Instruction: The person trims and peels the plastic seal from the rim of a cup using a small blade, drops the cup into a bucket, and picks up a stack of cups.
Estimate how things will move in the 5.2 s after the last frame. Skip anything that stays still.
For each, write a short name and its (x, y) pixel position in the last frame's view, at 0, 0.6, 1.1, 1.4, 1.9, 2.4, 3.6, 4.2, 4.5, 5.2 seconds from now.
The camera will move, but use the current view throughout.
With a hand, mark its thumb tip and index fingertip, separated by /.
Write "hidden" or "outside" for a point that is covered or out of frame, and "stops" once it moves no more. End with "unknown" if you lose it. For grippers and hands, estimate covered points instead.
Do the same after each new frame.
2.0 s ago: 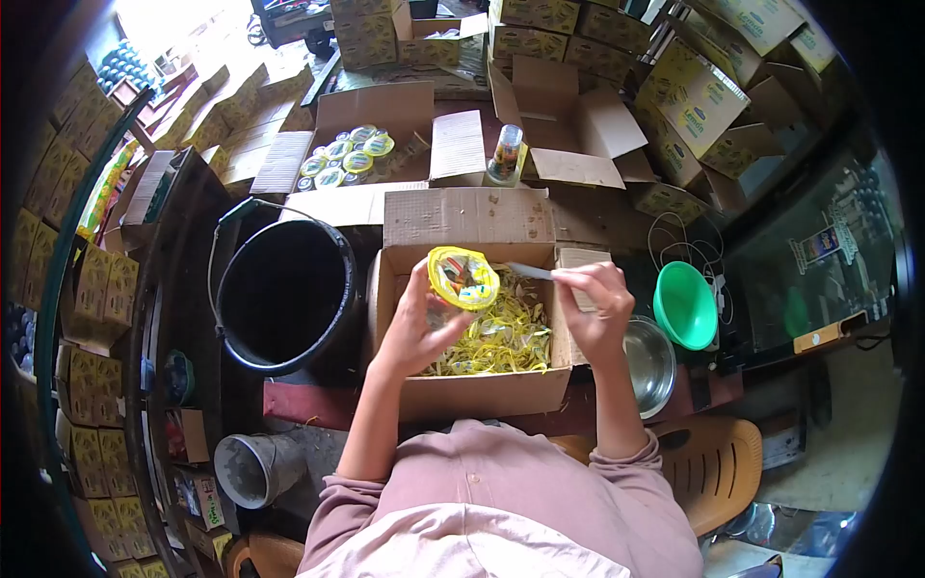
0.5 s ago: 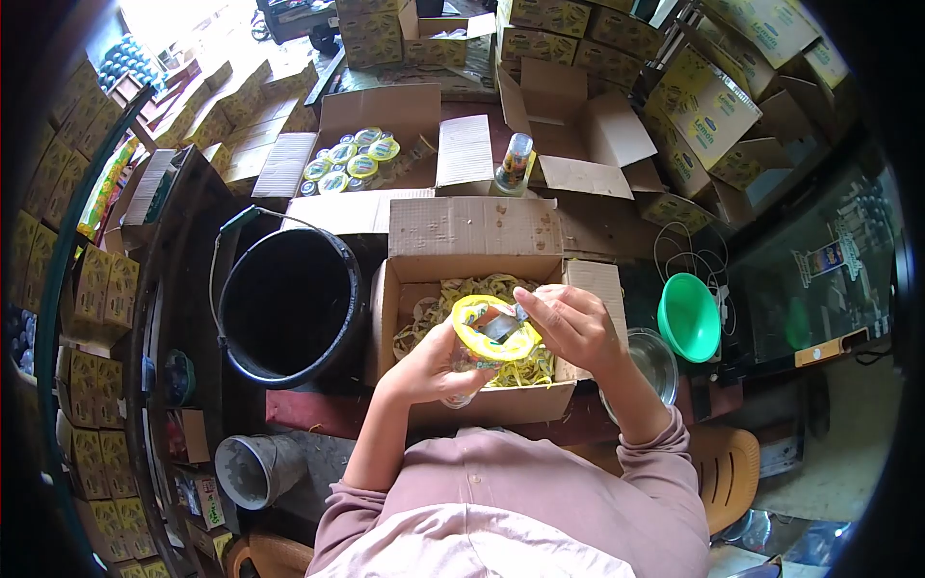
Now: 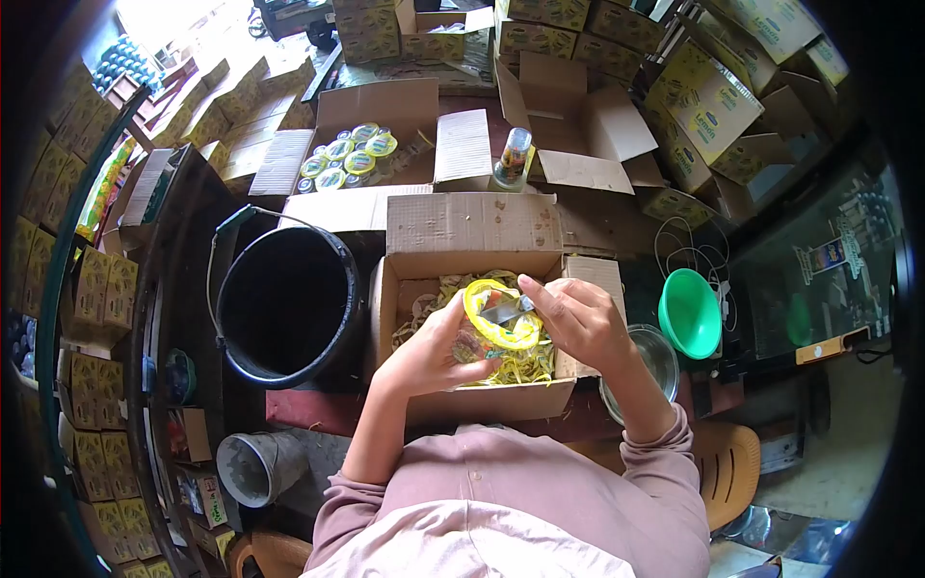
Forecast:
clear plastic cup with yellow rim: (496, 321) (495, 335) (496, 314) (479, 313) (491, 324) (493, 341) (504, 343) (498, 339) stops
small metal blade: (506, 311) (501, 312) (508, 298) (478, 299) (517, 344) (535, 443) (548, 416) (557, 375) (551, 386) (558, 390)
left hand: (498, 362)/(495, 295) (494, 376)/(508, 323) (503, 366)/(496, 283) (490, 355)/(470, 284) (495, 362)/(476, 296) (501, 391)/(495, 311) (505, 377)/(500, 322) (495, 381)/(502, 341) (500, 381)/(499, 315) (500, 371)/(488, 309)
right hand: (537, 314)/(523, 276) (533, 304)/(523, 276) (552, 314)/(540, 293) (533, 306)/(518, 277) (534, 320)/(521, 291) (549, 326)/(545, 287) (553, 348)/(546, 338) (555, 329)/(554, 325) (567, 339)/(560, 335) (568, 359)/(561, 349)

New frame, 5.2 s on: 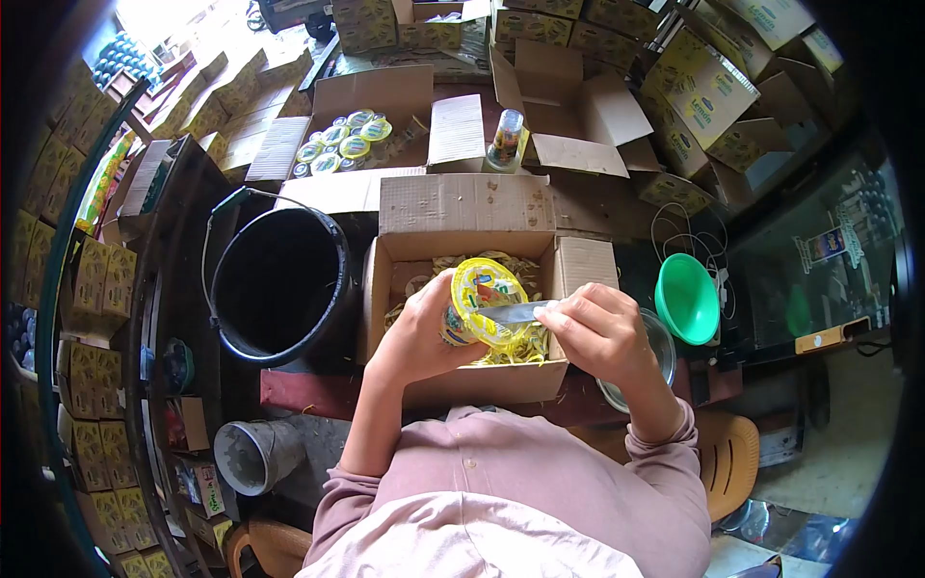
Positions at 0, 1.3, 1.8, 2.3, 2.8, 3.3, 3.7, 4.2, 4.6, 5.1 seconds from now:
clear plastic cup with yellow rim: (486, 305) (494, 324) (491, 306) (475, 306) (485, 327) (484, 318) (490, 308) (474, 328) (472, 328) (474, 320)
small metal blade: (513, 312) (548, 322) (565, 287) (579, 332) stops
left hand: (486, 342)/(472, 277) (497, 371)/(506, 308) (497, 354)/(501, 286) (479, 345)/(477, 297) (491, 356)/(485, 301) (475, 352)/(471, 292) (487, 331)/(481, 288) (472, 364)/(483, 315) (471, 372)/(487, 330) (484, 350)/(480, 304)
right hand: (554, 327)/(546, 316) (546, 309)/(543, 307) (548, 301)/(550, 279) (568, 343)/(588, 326) (568, 331)/(594, 310) (506, 304)/(504, 289) (512, 287)/(508, 279) (512, 318)/(510, 307) (516, 318)/(507, 312) (589, 352)/(599, 362)

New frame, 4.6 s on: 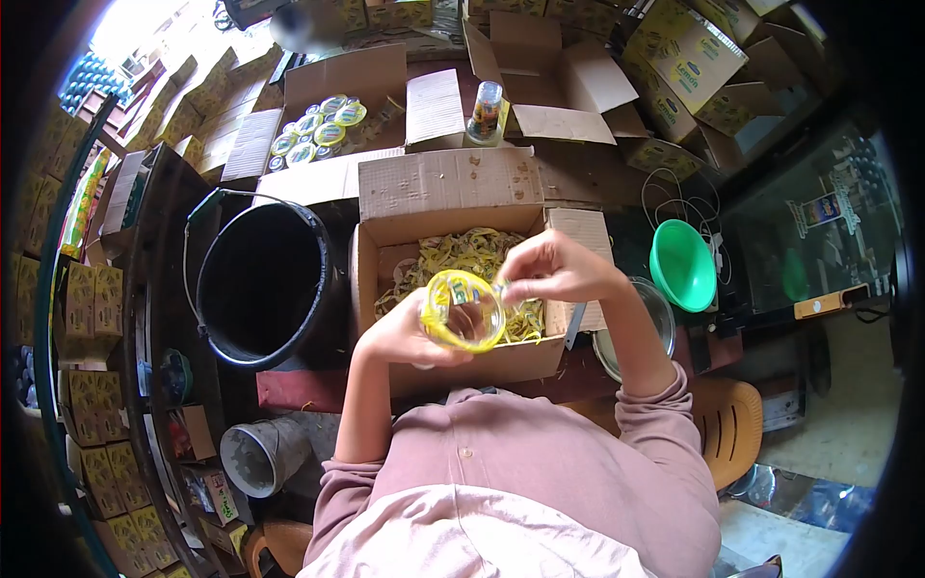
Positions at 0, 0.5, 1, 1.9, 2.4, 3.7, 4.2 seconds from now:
clear plastic cup with yellow rim: (462, 314) (465, 304) (480, 330) (461, 277) (464, 289) (461, 316) (451, 303)
small metal blade: (575, 322) (575, 322) (575, 322) (575, 322) (575, 322) (600, 321) (483, 337)
left hand: (465, 360)/(479, 314) (478, 335)/(469, 287) (477, 342)/(471, 296) (470, 296)/(458, 256) (476, 311)/(466, 278) (477, 366)/(485, 300) (473, 331)/(444, 269)
right hand: (508, 299)/(498, 294) (587, 326)/(598, 336) (551, 325)/(577, 310) (470, 235)/(474, 239) (471, 259)/(475, 265) (588, 340)/(596, 328) (551, 332)/(531, 320)

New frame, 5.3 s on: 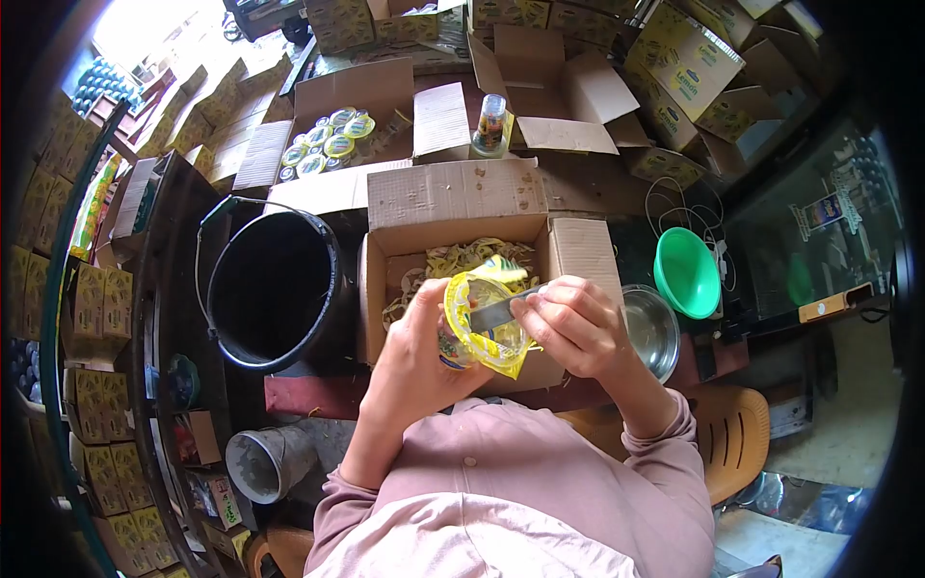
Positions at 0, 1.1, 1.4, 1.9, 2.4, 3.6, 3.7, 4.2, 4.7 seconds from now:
clear plastic cup with yellow rim: (478, 322) (479, 329) (484, 332) (490, 347) (480, 356) (494, 337) (493, 338) (501, 363) (483, 294)
small metal blade: (499, 312) (488, 332) (484, 330) (473, 339) (471, 347) (479, 331) (480, 330) (495, 338) (491, 284)
left hand: (494, 352)/(462, 283) (486, 358)/(456, 289) (496, 363)/(464, 289) (495, 395)/(476, 306) (473, 414)/(509, 355) (502, 385)/(509, 322) (501, 389)/(512, 330) (485, 415)/(517, 393) (476, 340)/(474, 260)
right hand: (531, 319)/(523, 304) (528, 322)/(521, 313) (525, 321)/(518, 311) (526, 325)/(517, 312) (526, 324)/(520, 311) (535, 309)/(539, 304) (534, 311)/(539, 305) (537, 318)/(542, 316) (554, 288)/(560, 286)

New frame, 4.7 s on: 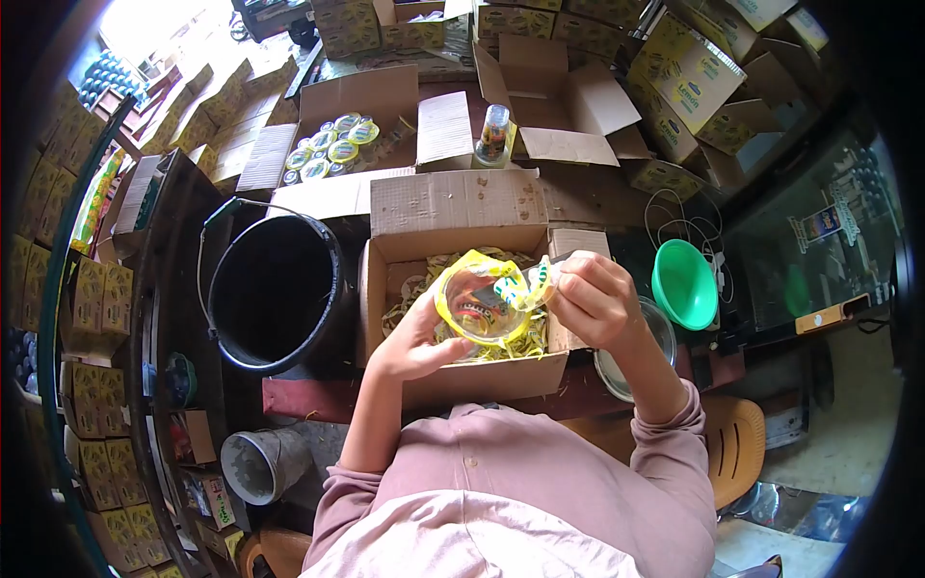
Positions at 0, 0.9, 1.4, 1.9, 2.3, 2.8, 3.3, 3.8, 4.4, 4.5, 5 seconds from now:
clear plastic cup with yellow rim: (483, 303) (498, 343) (489, 336) (465, 354) (472, 359) (454, 312) (434, 299) (449, 311) (452, 306) (455, 304) (459, 304)
small metal blade: (494, 296) (504, 329) (520, 317) (532, 294) (542, 274) (550, 302) (557, 320) (565, 332) hidden hidden hidden
left hand: (475, 348)/(475, 270) (504, 391)/(516, 320) (493, 389)/(513, 314) (471, 381)/(473, 313) (474, 384)/(480, 321) (474, 336)/(445, 268) (460, 315)/(415, 267) (481, 341)/(436, 277) (466, 315)/(427, 272) (469, 315)/(431, 272) (488, 337)/(457, 266)
right hand: (553, 299)/(558, 297) (542, 317)/(550, 313) (566, 305)/(575, 312) (557, 318)/(539, 311) (574, 292)/(565, 276) (552, 322)/(564, 302) (551, 330)/(574, 310) (562, 342)/(580, 334) (485, 341)/(486, 326) (487, 339)/(489, 327) (488, 320)/(489, 295)

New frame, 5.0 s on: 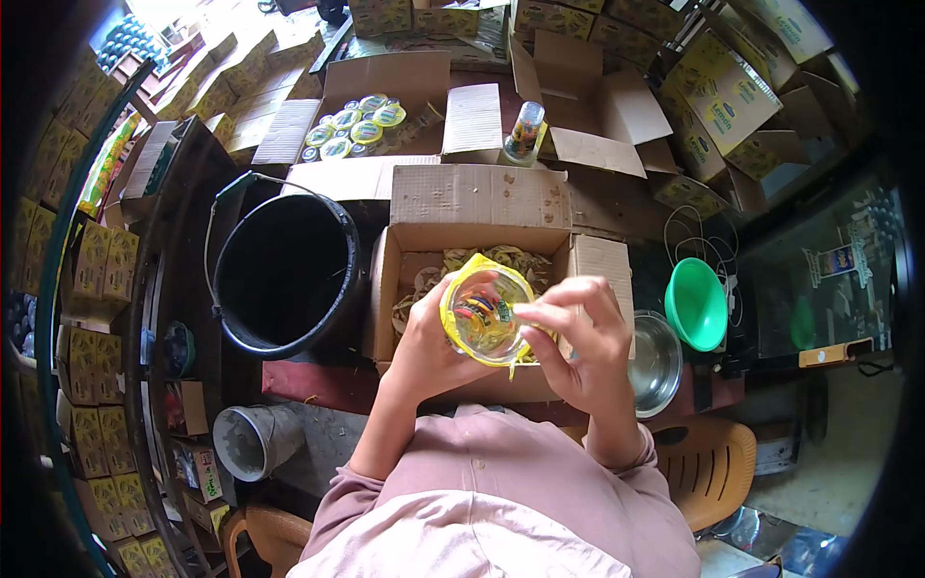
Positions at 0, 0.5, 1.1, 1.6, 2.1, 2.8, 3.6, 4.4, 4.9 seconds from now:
clear plastic cup with yellow rim: (487, 312) (485, 294) (480, 284) (456, 274) (452, 274) (439, 288) (445, 293) (461, 337) (450, 347)
left hand: (513, 349)/(490, 272) (495, 326)/(482, 267) (483, 316)/(465, 264) (479, 303)/(445, 244) (471, 278)/(428, 249) (464, 297)/(419, 256) (477, 318)/(438, 263) (486, 363)/(457, 315) (477, 372)/(444, 323)
right hand: (519, 335)/(524, 310) (477, 327)/(474, 298) (475, 330)/(479, 315) (505, 307)/(513, 298) (499, 301)/(501, 293) (536, 261)/(540, 259) (548, 325)/(550, 315) (547, 343)/(564, 321) (567, 342)/(588, 319)

